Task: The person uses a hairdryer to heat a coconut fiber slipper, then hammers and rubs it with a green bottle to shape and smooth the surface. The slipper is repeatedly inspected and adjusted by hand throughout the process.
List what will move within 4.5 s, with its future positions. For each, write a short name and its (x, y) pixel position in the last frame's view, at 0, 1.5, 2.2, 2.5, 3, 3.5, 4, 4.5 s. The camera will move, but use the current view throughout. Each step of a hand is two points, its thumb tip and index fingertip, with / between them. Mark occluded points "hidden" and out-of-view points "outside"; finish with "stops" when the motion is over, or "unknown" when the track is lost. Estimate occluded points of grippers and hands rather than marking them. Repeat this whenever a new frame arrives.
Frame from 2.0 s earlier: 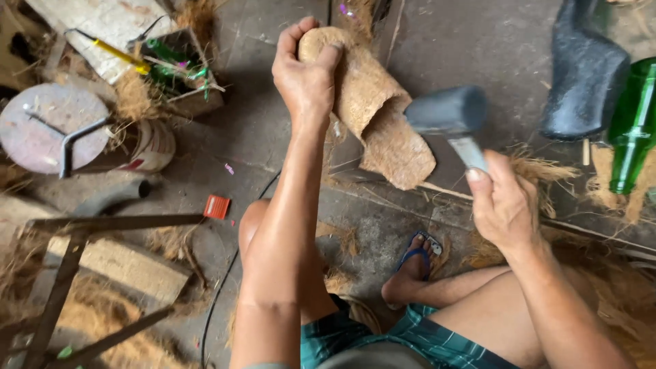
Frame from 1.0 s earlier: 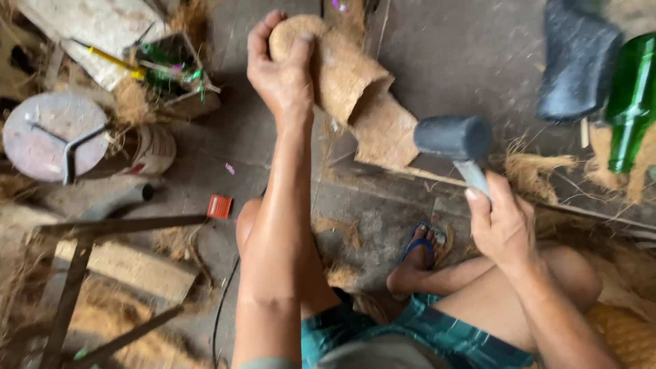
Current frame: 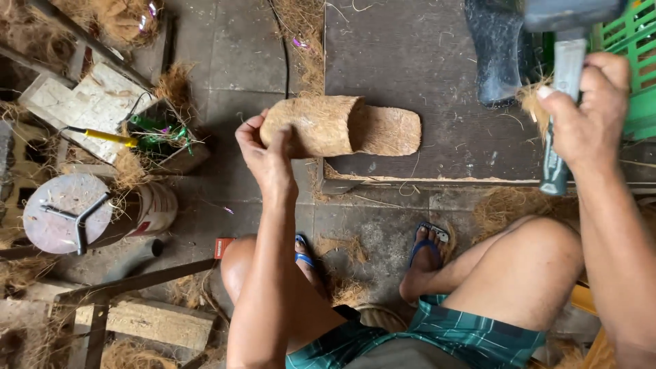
coconut fiber slipper: (341, 127) (358, 150) (378, 153) (379, 141) (389, 151) (386, 149) (364, 156) (371, 150)
rubber mallet: (567, 77) (465, 128) (469, 104) stops
left hand: (282, 130)/(260, 122) (352, 200)/(310, 149) (367, 208)/(324, 179) (394, 221)/(327, 181) (386, 214)/(355, 172) (387, 208)/(355, 171) (366, 201)/(330, 167) (381, 207)/(326, 163)
right hand: (541, 95)/(560, 97) (470, 131)/(467, 135) (418, 143)/(418, 126) (389, 173)/(386, 157) (390, 163)/(384, 172) (387, 157)/(389, 171) (415, 135)/(406, 118) (403, 153)/(390, 145)

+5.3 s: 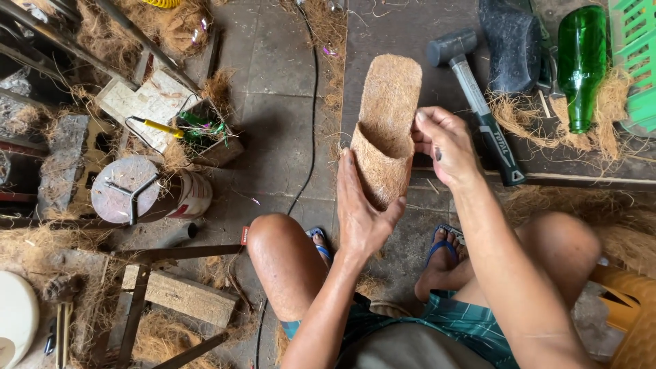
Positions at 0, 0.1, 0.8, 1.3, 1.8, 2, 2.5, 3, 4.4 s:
coconut fiber slipper: (386, 131) (386, 133) (389, 131) (396, 132) (397, 136) (402, 146) (377, 121) (349, 159) (366, 223)
left hand: (401, 199)/(344, 147) (399, 203)/(345, 148) (394, 206)/(349, 153) (401, 200)/(346, 151) (391, 201)/(348, 152) (384, 206)/(352, 151) (317, 157)/(284, 136) (310, 144)/(305, 125) (321, 152)/(341, 138)
right hand: (424, 111)/(416, 114) (426, 109)/(421, 117) (417, 129)/(413, 125) (403, 146)/(417, 163) (420, 141)/(423, 153) (451, 112)/(449, 102) (440, 147)/(443, 136) (371, 224)/(372, 207) (369, 158)/(367, 155)

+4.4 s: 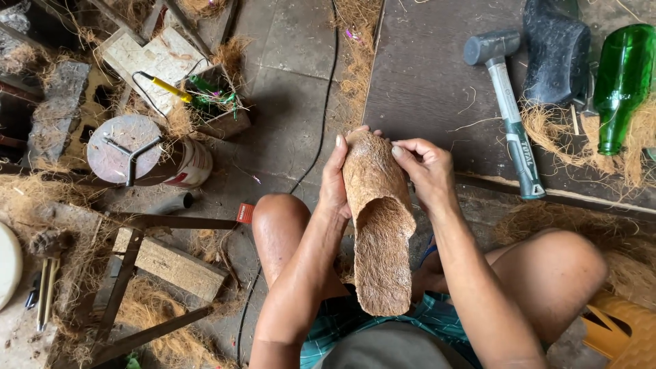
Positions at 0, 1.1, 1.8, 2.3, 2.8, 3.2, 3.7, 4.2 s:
coconut fiber slipper: (379, 217) (418, 195) (428, 183) (415, 192) (382, 198) (381, 195) (371, 186) (376, 160)
left hand: (345, 137)/(365, 126) (401, 128)/(400, 123) (393, 121)/(383, 111) (346, 120)/(361, 116) (305, 135)/(320, 126) (301, 138)/(315, 125) (292, 139)/(295, 125) (284, 136)/(282, 116)
right hand: (394, 151)/(392, 147) (445, 160)/(441, 141) (468, 180)/(466, 138) (437, 198)/(435, 162) (421, 213)/(418, 202) (426, 209)/(430, 219) (432, 208)/(432, 217) (450, 181)/(447, 180)

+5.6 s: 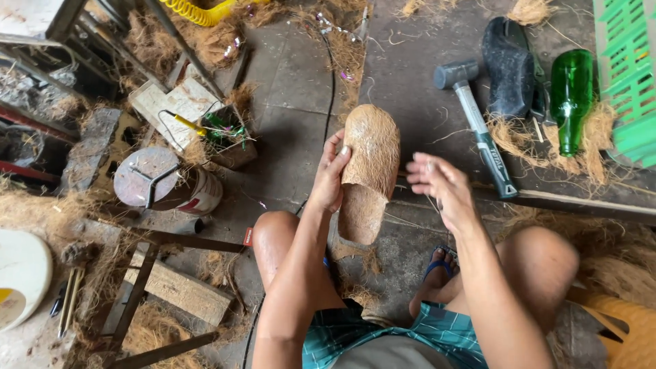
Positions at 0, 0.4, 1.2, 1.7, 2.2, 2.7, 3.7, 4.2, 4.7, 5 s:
coconut fiber slipper: (368, 172) (390, 180) (379, 135) (380, 130) (382, 130) (389, 129) (403, 117) (459, 90) (556, 14) (412, 72)
left hand: (346, 145)/(345, 128) (367, 154)/(373, 134) (376, 167)/(355, 141) (399, 175)/(386, 148) (403, 161)/(391, 134) (381, 149)/(383, 139) (396, 151)/(382, 118) (407, 132)/(396, 99) (417, 128)/(400, 98) (354, 100)/(362, 81)
right hand: (427, 166)/(417, 157) (434, 141)/(430, 134) (433, 134)/(436, 129) (420, 140)/(417, 136) (423, 137)/(420, 134) (423, 134)/(419, 129) (421, 136)/(431, 122) (485, 105)/(499, 87) (579, 33)/(593, 17) (446, 77)/(451, 59)

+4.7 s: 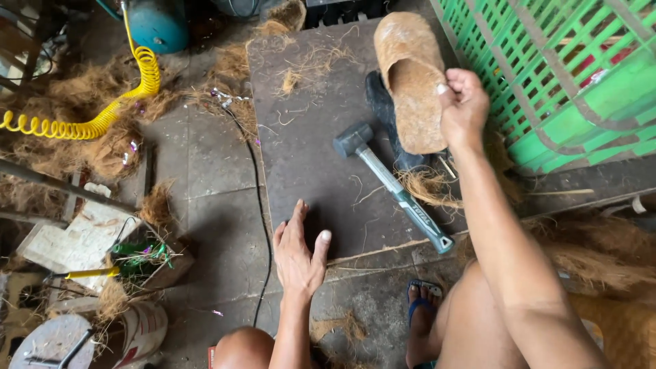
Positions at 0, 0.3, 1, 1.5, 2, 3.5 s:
coconut fiber slipper: (412, 80) (300, 175) (261, 226) (219, 231) (148, 257) hidden
left hand: (327, 233)/(300, 201) (249, 230)/(254, 196) (191, 223)/(183, 206) (133, 247)/(133, 238) (14, 272)/(33, 256) unknown
right hand: (440, 87)/(445, 72) (338, 165)/(336, 145) (321, 229)/(318, 208) (293, 217)/(294, 210) (289, 253)/(280, 244) unknown

